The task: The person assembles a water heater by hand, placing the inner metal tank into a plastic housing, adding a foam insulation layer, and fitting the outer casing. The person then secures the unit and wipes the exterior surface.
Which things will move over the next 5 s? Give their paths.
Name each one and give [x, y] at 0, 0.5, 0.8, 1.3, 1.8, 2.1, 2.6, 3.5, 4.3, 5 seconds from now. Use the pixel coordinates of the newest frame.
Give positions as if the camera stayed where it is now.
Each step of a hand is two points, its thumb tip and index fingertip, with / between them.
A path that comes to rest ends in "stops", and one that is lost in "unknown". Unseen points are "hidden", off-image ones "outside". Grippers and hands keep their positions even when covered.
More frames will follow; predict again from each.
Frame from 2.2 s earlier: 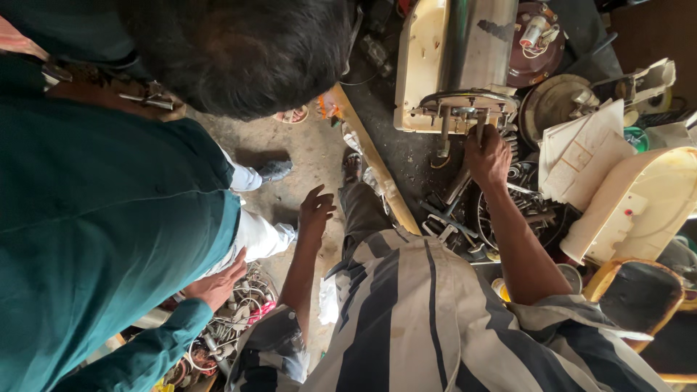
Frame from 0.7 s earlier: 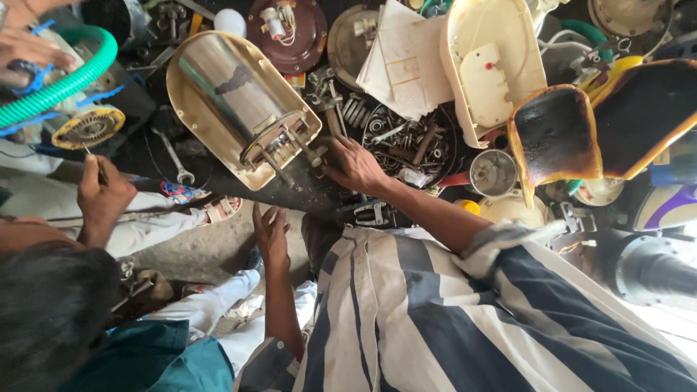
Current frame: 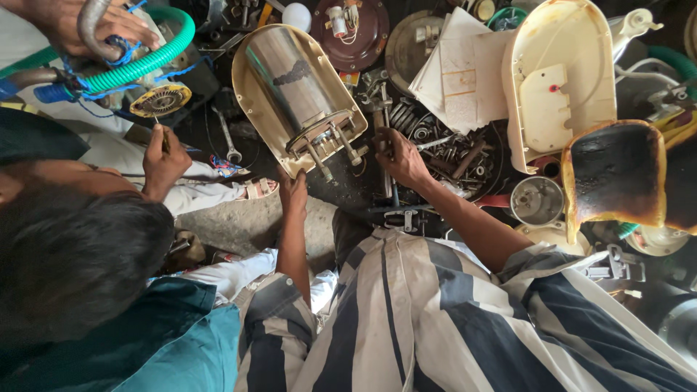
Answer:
steel cylindrical heater tank: [294, 85] [293, 84] [289, 85] [277, 86] [273, 89] [274, 88] [275, 82] [269, 75] [270, 83] [278, 80]
cream plastic housing shell with pipe holes: [297, 100] [295, 101] [294, 101] [294, 100] [291, 98] [291, 96] [294, 85] [294, 85] [294, 85] [287, 89]
left hand: [303, 167]/[288, 156] [304, 166]/[285, 159] [305, 167]/[291, 160] [307, 168]/[310, 169] [309, 163]/[312, 165] [309, 162]/[312, 164] [302, 146]/[269, 129] [292, 143]/[271, 110] [293, 148]/[267, 115] [292, 154]/[282, 144]
right hand: [380, 155]/[380, 129] [347, 159]/[351, 150] [339, 149]/[335, 136] [336, 146]/[331, 137] [339, 141]/[334, 130] [340, 139]/[336, 128] [338, 134]/[334, 127] [337, 133]/[333, 127] [336, 136]/[334, 122] [339, 137]/[342, 84]

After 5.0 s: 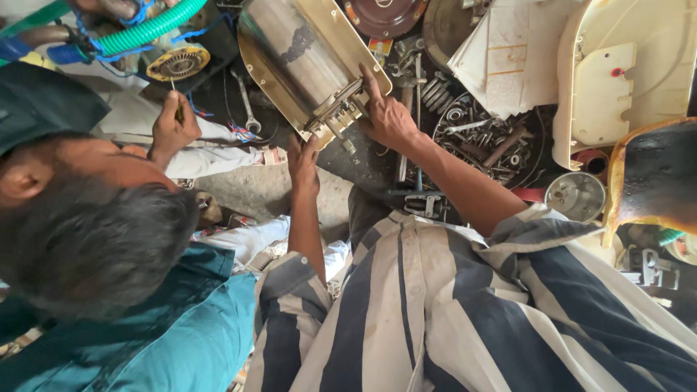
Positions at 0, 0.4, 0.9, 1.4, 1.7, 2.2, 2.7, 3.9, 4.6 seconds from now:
steel cylindrical heater tank: [302, 52] [307, 47] [319, 74] [316, 72] [317, 71] [325, 67] [326, 65] [324, 66] [318, 68]
cream plastic housing shell with pipe holes: [311, 65] [317, 64] [329, 84] [328, 82] [328, 77] [333, 77] [330, 74] [327, 79] [329, 81]
left hand: [313, 135]/[303, 122] [302, 131]/[303, 124] [315, 153]/[307, 145] [321, 132]/[293, 121] [322, 131]/[301, 119] [331, 123]/[300, 115] [330, 120]/[299, 118] [313, 142]/[311, 135] [304, 162]/[300, 154]
right hand: [363, 121]/[371, 62] [360, 93]/[366, 69] [392, 131]/[393, 97] [375, 107]/[393, 72] [359, 109]/[386, 62] [363, 106]/[381, 59] [358, 106]/[384, 55] [345, 120]/[341, 108] [432, 192]/[427, 176]

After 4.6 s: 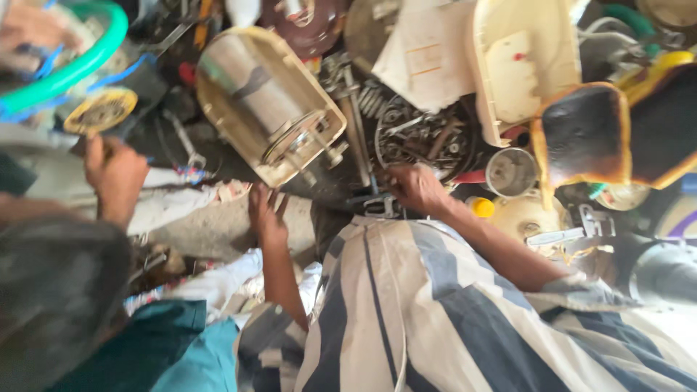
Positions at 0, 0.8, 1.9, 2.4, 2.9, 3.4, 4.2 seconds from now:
left hand: [261, 186]/[256, 179] [307, 183]/[249, 174] [344, 180]/[326, 155] [345, 179]/[329, 159] [355, 179]/[341, 155] [355, 180]/[341, 157] [339, 145]/[335, 119]
right hand: [390, 188]/[382, 175] [330, 174]/[330, 136] [332, 158]/[325, 120] [328, 160]/[321, 122] [335, 159]/[325, 124] [335, 166]/[324, 126] [433, 214]/[433, 206]

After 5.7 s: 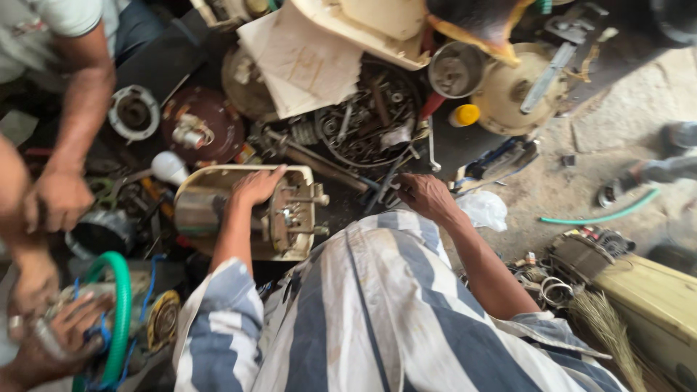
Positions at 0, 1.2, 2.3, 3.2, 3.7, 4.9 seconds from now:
steel cylindrical heater tank: [234, 213] [235, 224] [236, 225] [225, 223] [234, 209] [239, 193]
cream plastic housing shell with pipe holes: [248, 211] [248, 215] [235, 220] [240, 220] [242, 219] [247, 207]
left hand: [283, 166]/[270, 173] [285, 163]/[263, 186] [198, 181]/[179, 175] [274, 259]/[247, 268] [272, 257]/[251, 273] [269, 255]/[262, 255]
right hand: [396, 191]/[395, 184] [305, 190]/[311, 202] [310, 188]/[313, 198] [330, 255]/[287, 205] [325, 232]/[308, 185] [308, 187]/[318, 180]

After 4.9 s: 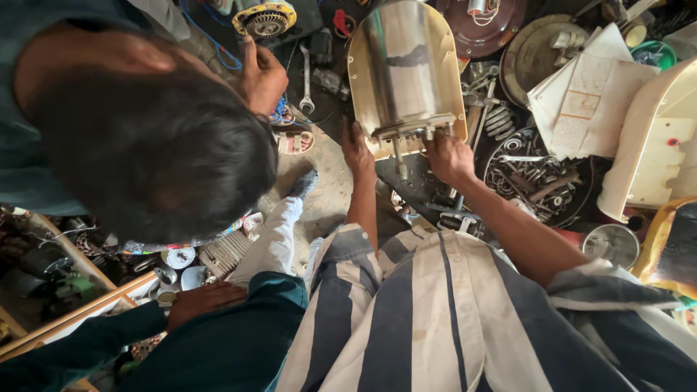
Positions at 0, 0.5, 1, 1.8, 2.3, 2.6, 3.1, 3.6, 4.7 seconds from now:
steel cylindrical heater tank: [406, 68] [452, 76] [575, 129] [589, 134] stops
cream plastic housing shell with pipe holes: [406, 81] [383, 83] [398, 89] [406, 90] [401, 90] [406, 91] [406, 92] [415, 84] [415, 84]
scorched yellow foam insulation liner: hidden hidden hidden outside outside outside outside outside [546, 91]
left hand: [356, 118]/[345, 110] [355, 119]/[354, 112] [338, 136]/[341, 130] [252, 35]/[253, 55] [242, 35]/[245, 49] [247, 39]/[251, 52] [240, 22]/[303, 19] [337, 118]/[334, 112] [361, 153]/[349, 139]
right hand: [430, 139]/[435, 146] [478, 180]/[476, 170] [539, 222]/[542, 227] [684, 237]/[690, 235] outside outside outside outside [567, 140]/[597, 107]

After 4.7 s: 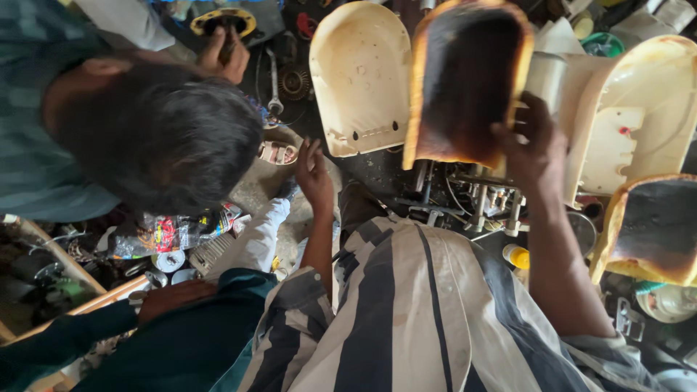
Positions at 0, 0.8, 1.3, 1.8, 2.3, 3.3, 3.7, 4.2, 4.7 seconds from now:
steel cylindrical heater tank: [534, 98] [534, 98] [534, 98] [534, 98] [534, 98] [522, 126] [522, 121] [463, 105] [372, 64]
scorched yellow foam insulation liner: [470, 83] [361, 60] [360, 66] [358, 67] [350, 74] stops
left hand: [318, 151]/[309, 137] [361, 101]/[332, 80] [363, 103]/[331, 82] [369, 120]/[334, 89] [353, 140]/[332, 110] [388, 177]/[382, 157] [379, 177]/[373, 157] [426, 196]/[393, 143] [340, 132]/[336, 100]
right hand: [499, 129]/[524, 97] [398, 83]/[407, 49] [400, 98]/[399, 78] [400, 100]/[396, 75] [502, 98]/[506, 72] [508, 203]/[541, 192] [511, 192]/[530, 188] [478, 180]/[495, 171] [405, 135]/[437, 101]

